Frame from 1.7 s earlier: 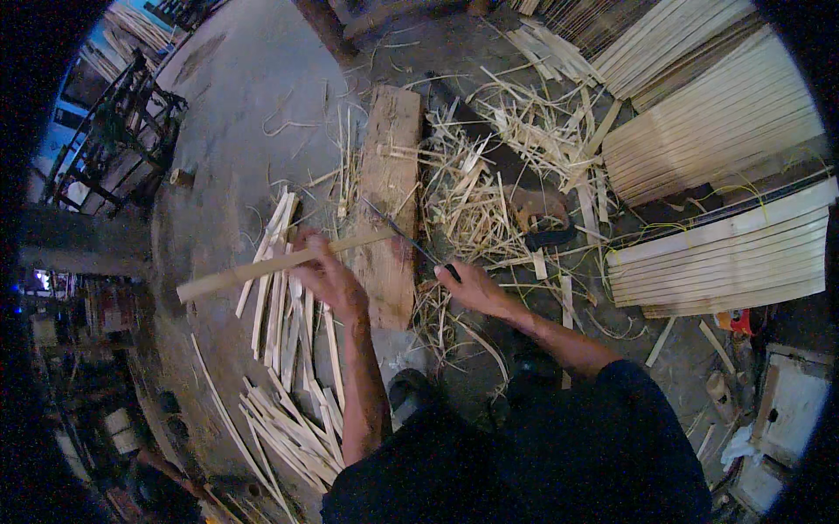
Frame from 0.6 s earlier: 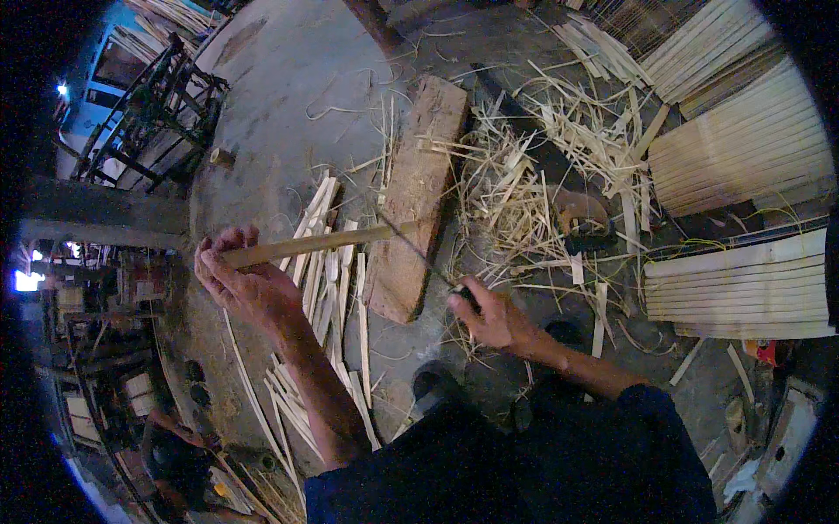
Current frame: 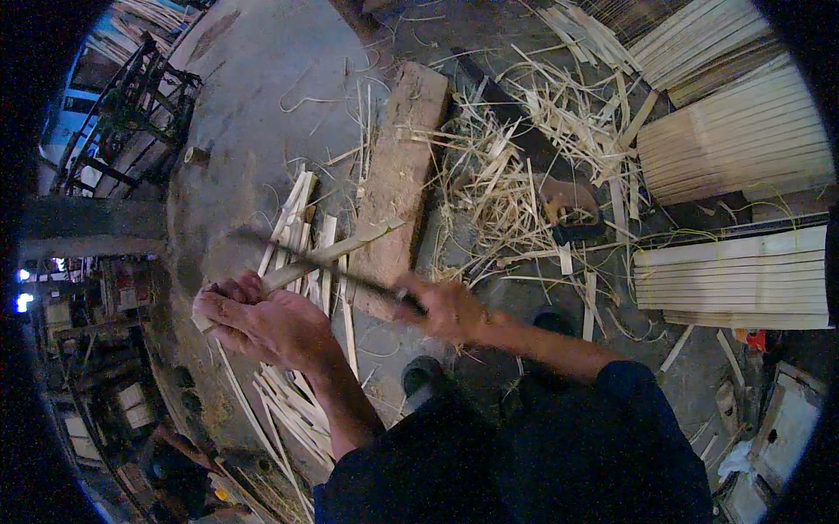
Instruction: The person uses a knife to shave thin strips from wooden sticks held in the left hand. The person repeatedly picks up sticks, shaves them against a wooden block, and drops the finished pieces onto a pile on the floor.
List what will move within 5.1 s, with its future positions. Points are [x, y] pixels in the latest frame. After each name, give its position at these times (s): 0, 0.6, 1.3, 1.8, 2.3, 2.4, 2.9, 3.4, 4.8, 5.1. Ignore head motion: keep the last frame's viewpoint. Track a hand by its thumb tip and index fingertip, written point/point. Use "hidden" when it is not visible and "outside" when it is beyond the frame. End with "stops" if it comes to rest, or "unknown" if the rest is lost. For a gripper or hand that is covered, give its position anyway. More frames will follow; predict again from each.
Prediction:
long knife with black handle: [334, 270] [385, 247] [374, 239] [414, 224] [432, 223] [428, 227] [428, 225] [423, 228] [409, 256] [430, 253]
flat bamboo stick: [304, 266] [305, 259] [317, 264] [322, 270] hidden hidden hidden hidden hidden hidden
flat bamboo stick: hidden hidden hidden hidden hidden hidden [316, 292] [284, 264] [301, 285] [291, 263]
left hand: [205, 300]/[220, 287] [213, 295]/[216, 276] [254, 283]/[235, 292] [241, 290]/[256, 304] [252, 350]/[260, 345] [313, 367]/[311, 367] [322, 295]/[316, 289] [241, 260]/[237, 248] [234, 302]/[252, 294] [220, 283]/[232, 273]
right hand: [396, 309]/[399, 285] [409, 285]/[418, 275] [408, 281]/[420, 266] [433, 273]/[447, 265] [456, 256]/[468, 242] [453, 260]/[468, 245] [451, 259]/[465, 244] [452, 266]/[464, 265] [440, 286]/[448, 277] [448, 279]/[459, 274]

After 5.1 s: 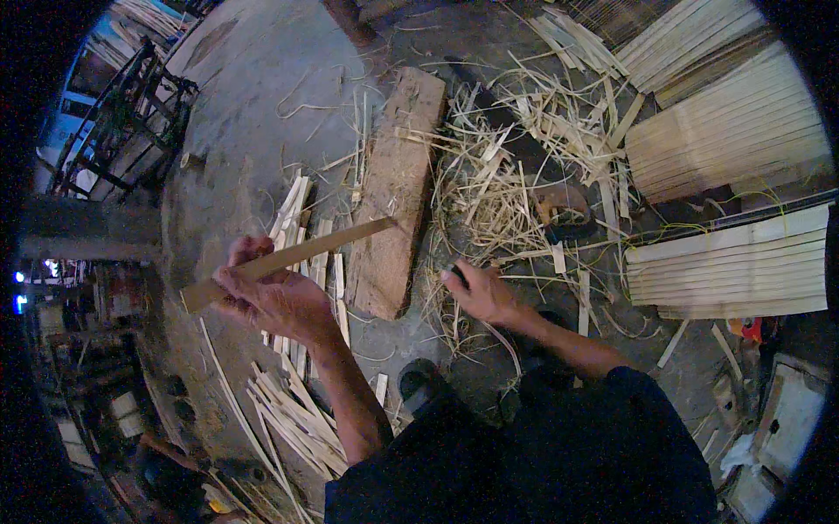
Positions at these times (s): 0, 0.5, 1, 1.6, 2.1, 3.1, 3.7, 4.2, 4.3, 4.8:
long knife with black handle: [426, 253] [413, 232] [437, 230] [419, 240] [328, 265] [383, 221] [386, 229] [424, 221] [404, 231] [431, 227]
flat bamboo stick: [291, 255] [290, 253] [268, 230] [292, 255] [311, 265] [332, 252] [322, 258] [325, 261] [317, 267] hidden
left hand: [220, 273]/[231, 265] [329, 230]/[312, 217] [264, 238]/[280, 228] [218, 264]/[220, 246] [229, 299]/[253, 278] [251, 272]/[279, 280] [233, 283]/[272, 278] [235, 293]/[271, 277] [239, 309]/[267, 276] [310, 360]/[304, 359]
right hand: [444, 278]/[455, 274] [441, 269]/[450, 257] [457, 266]/[469, 262] [446, 278]/[458, 268] [389, 298]/[400, 278] [419, 268]/[429, 256] [430, 268]/[439, 252] [446, 263]/[454, 252] [446, 265]/[457, 258] [455, 261]/[469, 250]

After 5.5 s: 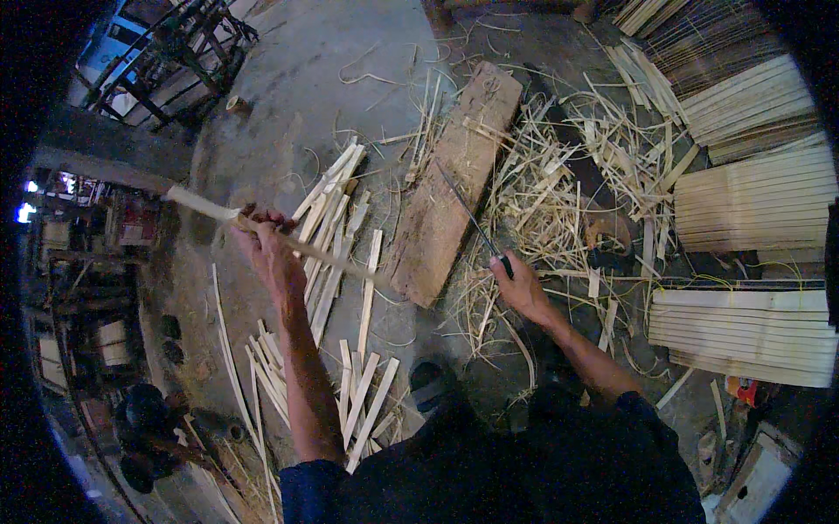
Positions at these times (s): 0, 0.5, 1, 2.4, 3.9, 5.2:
long knife with black handle: [473, 220] [464, 241] [417, 237] [466, 224] [469, 232] [475, 227]
flat bamboo stick: [278, 236] [337, 227] [364, 248] [361, 226] [337, 212] [387, 231]
left hand: [271, 221]/[257, 205] [249, 227]/[270, 215] [288, 256]/[307, 247] [302, 216]/[315, 204] [335, 205]/[340, 200] [225, 288]/[254, 224]
right hand: [494, 263]/[502, 260] [486, 278]/[495, 273] [458, 286]/[471, 270] [487, 261]/[494, 259] [488, 264]/[479, 278] [480, 272]/[487, 272]

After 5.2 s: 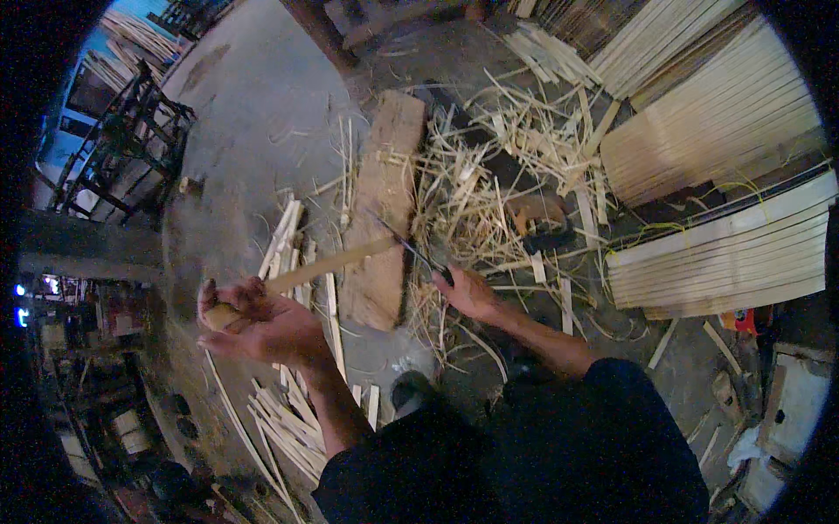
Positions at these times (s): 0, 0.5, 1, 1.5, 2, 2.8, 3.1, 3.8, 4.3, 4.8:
long knife with black handle: [410, 246] [307, 286] [370, 243] [327, 289] [402, 241] [373, 248] [415, 243] [411, 237] [415, 246] [325, 289]
flat bamboo stick: [308, 272] [308, 269] [322, 260] [320, 271] [314, 271] [315, 264] [245, 343] hidden hidden hidden
flat bamboo stick: hidden hidden hidden hidden hidden hidden hidden [288, 296] [284, 267] [312, 283]
left hand: [198, 339]/[209, 289] [201, 295]/[235, 294] [214, 285]/[255, 294] [231, 303]/[264, 302] [256, 294]/[236, 295] [244, 282]/[249, 293] [197, 325]/[203, 318] [294, 292]/[287, 283] [252, 254]/[237, 245] [225, 307]/[259, 304]
right hand: [423, 285]/[434, 283] [370, 335]/[372, 304] [401, 287]/[410, 273] [367, 320]/[382, 315] [424, 268]/[434, 264] [422, 280]/[434, 274] [438, 269]/[444, 267] [437, 270]/[446, 277] [442, 282]/[451, 279] [384, 324]/[388, 304]

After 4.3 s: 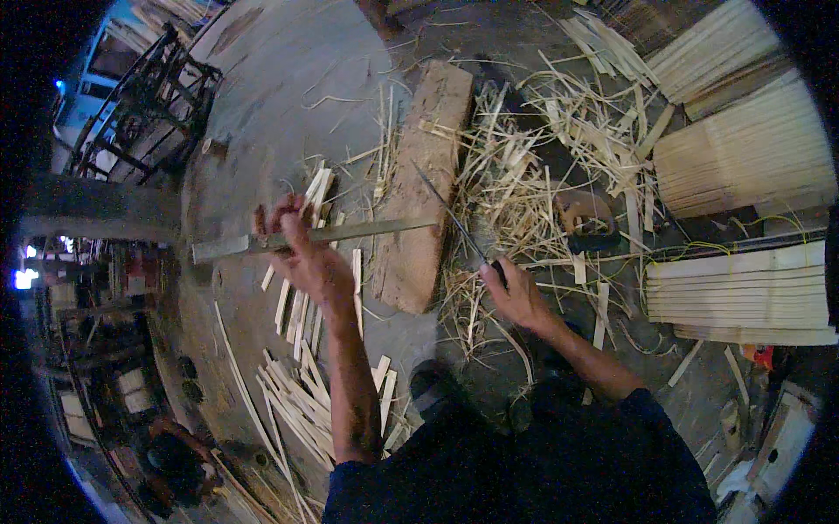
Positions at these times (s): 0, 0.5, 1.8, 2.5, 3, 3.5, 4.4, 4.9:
long knife with black handle: [460, 225] [359, 263] [439, 240] [351, 261] [454, 231] [463, 226] [402, 224] [436, 228]
flat bamboo stick: [317, 236] [351, 260] [332, 239] [334, 244] [316, 224] [280, 209] [349, 234] [346, 234]
left hand: [281, 219]/[264, 206] [245, 282]/[285, 280] [233, 266]/[258, 231] [244, 268]/[269, 259] [318, 211]/[299, 211] [283, 217]/[289, 208] [223, 266]/[253, 255] [220, 259]/[246, 244]
right hand: [485, 269]/[494, 266] [421, 310]/[427, 287] [464, 279]/[474, 271] [412, 314]/[422, 295] [477, 264]/[486, 260] [480, 264]/[480, 274] [441, 283]/[450, 261] [467, 258]/[479, 249]

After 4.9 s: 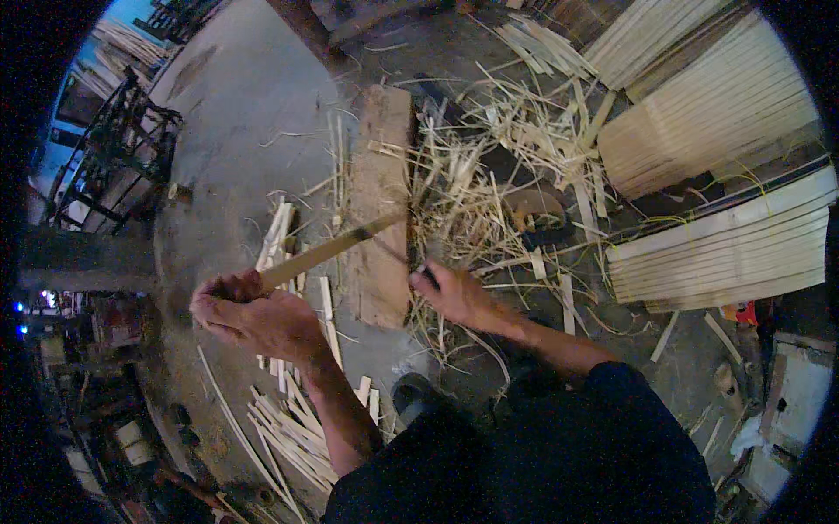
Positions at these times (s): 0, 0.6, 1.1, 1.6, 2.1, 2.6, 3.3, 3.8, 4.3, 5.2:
long knife with black handle: [391, 250] [369, 275] [375, 265] [391, 239] [410, 240] [331, 275] [346, 265] [317, 280] [406, 242] [439, 217]
flat bamboo stick: [302, 263] [306, 274] [320, 266] [320, 261] [313, 258] [327, 272] [327, 276] [319, 261] [310, 237] hidden
left hand: [196, 296]/[216, 282] [187, 329]/[231, 296] [211, 311]/[240, 289] [208, 304]/[236, 280] [199, 292]/[241, 287] [208, 330]/[256, 327] [215, 350]/[255, 329] [209, 334]/[240, 303] [192, 290]/[217, 264] [312, 332]/[297, 330]
right hand: [424, 274]/[435, 264] [409, 311]/[415, 294] [415, 287]/[425, 276] [420, 272]/[429, 265] [429, 267]/[438, 259] [397, 303]/[406, 287] [406, 302]/[417, 290] [383, 330]/[387, 304] [439, 279]/[451, 267] [465, 253]/[473, 243]

